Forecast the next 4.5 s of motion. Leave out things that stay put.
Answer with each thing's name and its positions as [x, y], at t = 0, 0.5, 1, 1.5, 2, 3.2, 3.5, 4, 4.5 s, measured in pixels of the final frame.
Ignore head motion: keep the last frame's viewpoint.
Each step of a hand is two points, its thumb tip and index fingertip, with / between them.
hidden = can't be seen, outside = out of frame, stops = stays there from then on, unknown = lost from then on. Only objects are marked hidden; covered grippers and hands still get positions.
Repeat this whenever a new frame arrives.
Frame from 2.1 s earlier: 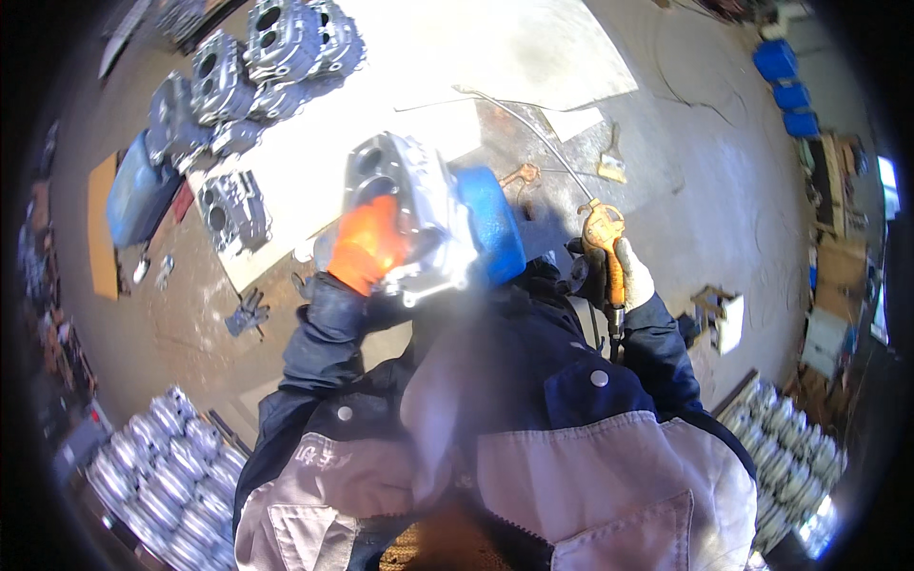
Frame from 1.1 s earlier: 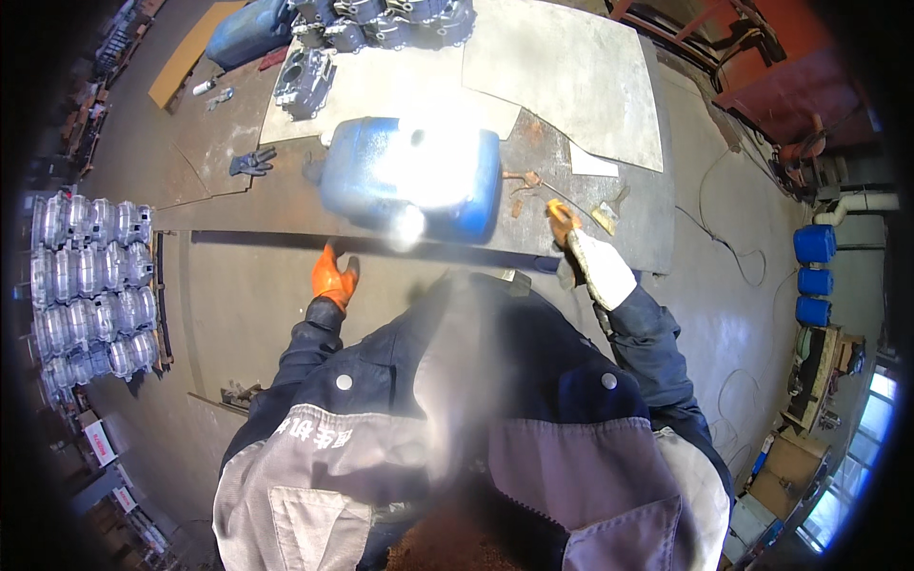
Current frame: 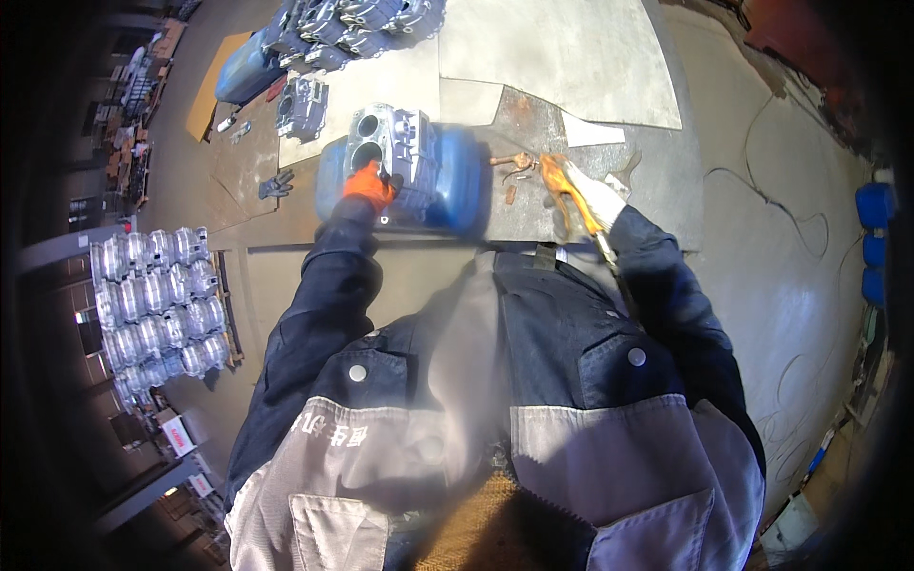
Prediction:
orange air blow gun with long nozzle and hose: [558, 180] [556, 191] [544, 178] [557, 177] [553, 174] [549, 182] [542, 181] [548, 200] [549, 200]
left hand: [397, 180]/[373, 164] [392, 189]/[374, 173] [393, 192]/[378, 181] stops
right hand: [566, 168]/[543, 178] [568, 180]/[548, 185] [553, 162]/[532, 167] [562, 164]/[542, 168] [564, 155]/[542, 166] [559, 166]/[543, 177] [548, 170]/[534, 180] [556, 185]/[534, 196] [550, 195]/[535, 197]

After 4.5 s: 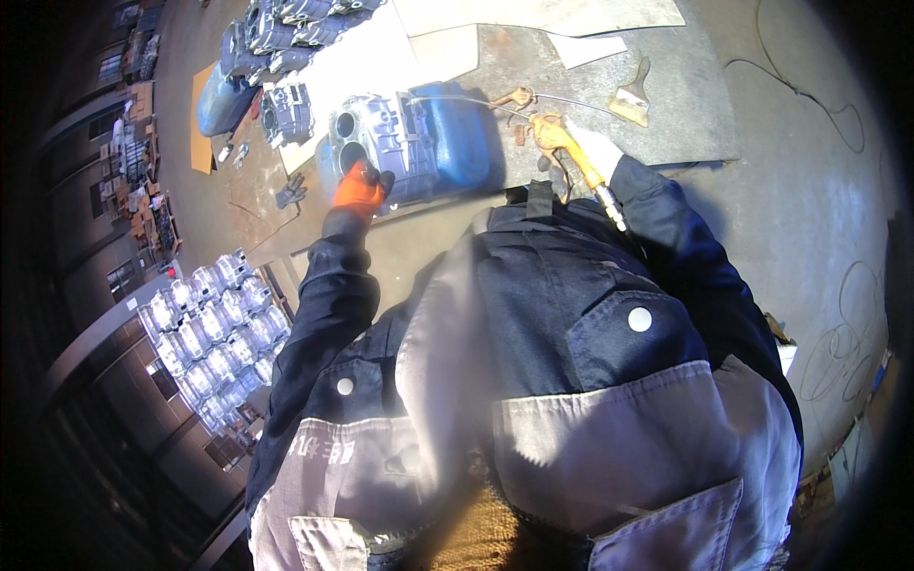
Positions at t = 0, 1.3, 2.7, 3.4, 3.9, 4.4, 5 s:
silver aluminum engine casting: [380, 146] [380, 146] [385, 147] [384, 143] [383, 143] [384, 142] [351, 167]
orange air blow gun with long nozzle and hose: [556, 137] [563, 155] [598, 166] [555, 124] [594, 153] [542, 137] [483, 98]
left hand: [387, 174]/[373, 166] [387, 173]/[373, 163] [394, 162]/[378, 151] [396, 163]/[375, 149] [402, 160]/[375, 146] [378, 163]/[376, 148] [383, 185]/[382, 177]
right hand: [554, 132]/[541, 137] [573, 141]/[549, 147] [609, 148]/[579, 152] [572, 111]/[549, 119] [599, 147]/[573, 152] [563, 136]/[536, 132] [481, 85]/[463, 103]

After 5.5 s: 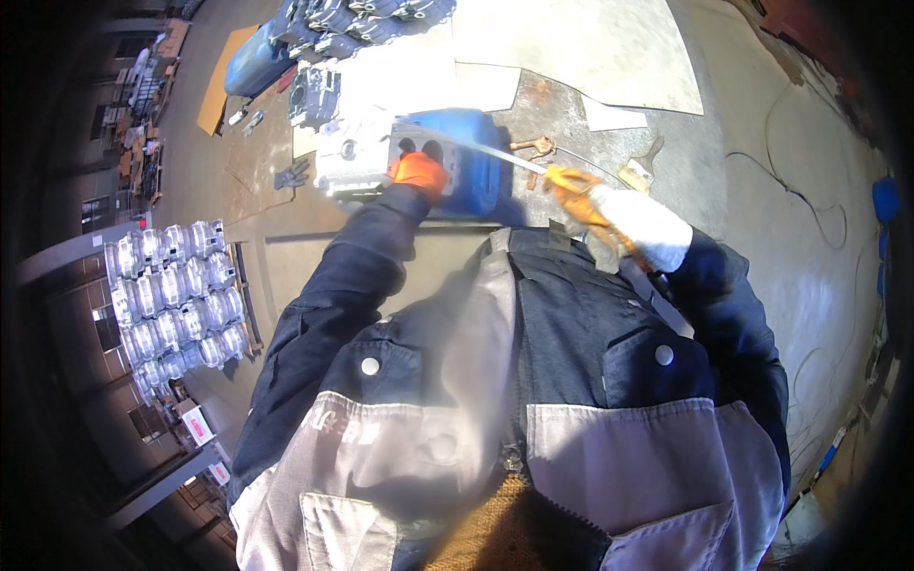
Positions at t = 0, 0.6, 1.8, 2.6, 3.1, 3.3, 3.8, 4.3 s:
left hand: [428, 187]/[426, 182] [403, 189]/[408, 180] stops
right hand: [589, 193]/[563, 206] [570, 169]/[548, 181] [593, 193]/[570, 194] [591, 192]/[564, 193] [582, 191]/[559, 200] [587, 185]/[563, 195] [589, 197]/[566, 203] [582, 189]/[560, 197]

